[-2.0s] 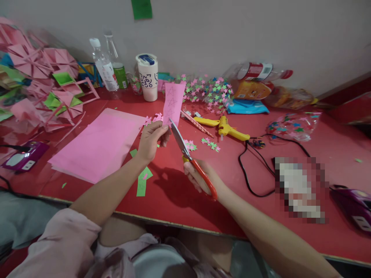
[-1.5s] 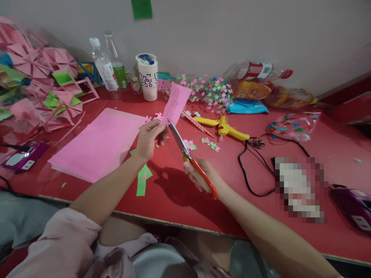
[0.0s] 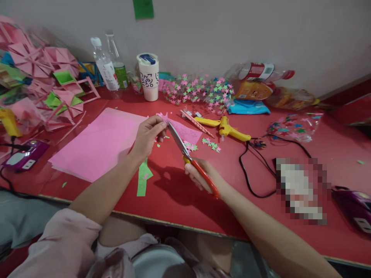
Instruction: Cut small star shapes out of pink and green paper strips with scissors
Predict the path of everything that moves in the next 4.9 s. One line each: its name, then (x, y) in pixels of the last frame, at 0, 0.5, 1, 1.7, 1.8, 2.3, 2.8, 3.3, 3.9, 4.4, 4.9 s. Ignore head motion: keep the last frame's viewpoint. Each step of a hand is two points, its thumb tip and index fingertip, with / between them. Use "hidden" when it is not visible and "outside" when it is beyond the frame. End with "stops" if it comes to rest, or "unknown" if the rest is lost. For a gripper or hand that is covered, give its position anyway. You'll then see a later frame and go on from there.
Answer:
pink paper strip with star outlines: (184, 132) (184, 132) (183, 133) (184, 130) (186, 129) (188, 123) (188, 123) (188, 122) (187, 126) (166, 118) (167, 127)

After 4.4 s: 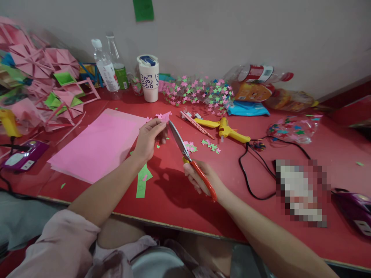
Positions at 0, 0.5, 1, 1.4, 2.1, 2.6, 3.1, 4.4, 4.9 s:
pink paper strip with star outlines: (166, 120) (167, 128) (166, 129) (165, 129) (165, 130) (164, 129) (167, 127) (173, 136) (174, 140)

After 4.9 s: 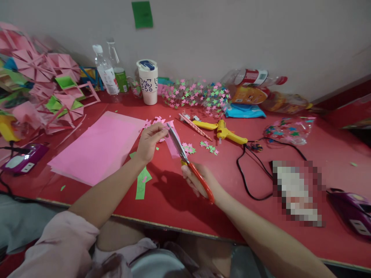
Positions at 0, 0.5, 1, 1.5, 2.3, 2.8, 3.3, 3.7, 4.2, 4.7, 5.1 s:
red and yellow-handled scissors: (187, 162) (208, 147) (211, 146) (207, 148) (193, 156) (191, 159) stops
pink paper strip with star outlines: (173, 141) (187, 147) (189, 144) (185, 147) (153, 122) stops
left hand: (167, 130)/(165, 136) (178, 139)/(176, 145) (179, 155)/(177, 154) (184, 153)/(186, 152) (167, 128)/(166, 138) (165, 126)/(167, 135) (168, 130)/(168, 140) stops
right hand: (179, 163)/(187, 176) (192, 153)/(199, 159) (194, 152)/(201, 158) (189, 153)/(197, 160) (180, 163)/(192, 169) (180, 166)/(192, 172) (180, 166)/(191, 175) stops

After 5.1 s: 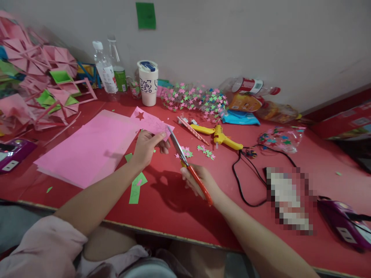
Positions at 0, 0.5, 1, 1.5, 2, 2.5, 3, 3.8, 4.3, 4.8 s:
pink paper strip with star outlines: (151, 123) (153, 127) (157, 134) (157, 134) (157, 135) (157, 134) (151, 126) (166, 110) stops
left hand: (166, 133)/(164, 143) (161, 129)/(159, 140) (168, 133)/(169, 145) (168, 133)/(168, 146) (170, 133)/(171, 148) (169, 133)/(169, 146) (164, 133)/(165, 135) (162, 126)/(158, 123) (167, 128)/(162, 132) (165, 128)/(163, 132)

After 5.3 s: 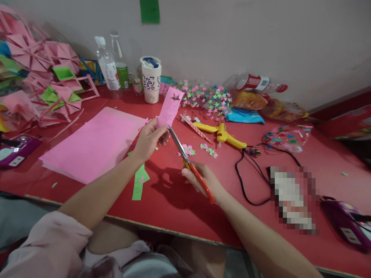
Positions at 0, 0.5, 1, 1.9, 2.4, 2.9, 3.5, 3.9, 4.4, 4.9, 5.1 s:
pink paper strip with star outlines: (170, 108) (171, 107) (171, 107) (171, 108) (166, 105) (159, 110) (165, 109) (164, 109) (158, 116) stops
left hand: (167, 125)/(165, 130) (167, 125)/(165, 130) (169, 124)/(165, 129) (168, 125)/(164, 130) (164, 124)/(165, 131) (169, 128)/(168, 137) (163, 128)/(162, 135) (165, 128)/(164, 136) (173, 130)/(172, 141) stops
right hand: (177, 168)/(188, 176) (180, 165)/(185, 177) (181, 165)/(187, 177) (180, 165)/(188, 177) (182, 164)/(187, 177) (187, 163)/(187, 178) (181, 165)/(189, 179) stops

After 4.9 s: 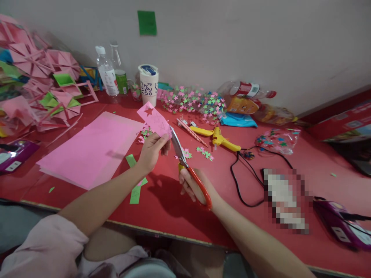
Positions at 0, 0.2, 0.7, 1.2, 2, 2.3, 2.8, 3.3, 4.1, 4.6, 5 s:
pink paper strip with star outlines: (155, 120) (155, 120) (162, 113) (171, 112) (176, 118) (177, 121) (177, 123) (177, 128) (178, 130) (176, 125) (175, 115)
left hand: (170, 133)/(168, 145) (169, 133)/(168, 146) (165, 129)/(162, 139) (159, 123)/(158, 128) (162, 128)/(161, 133) (163, 128)/(162, 133) (162, 127)/(161, 134) (161, 127)/(158, 136) (162, 128)/(157, 137) (161, 129)/(160, 136) (162, 131)/(161, 138)

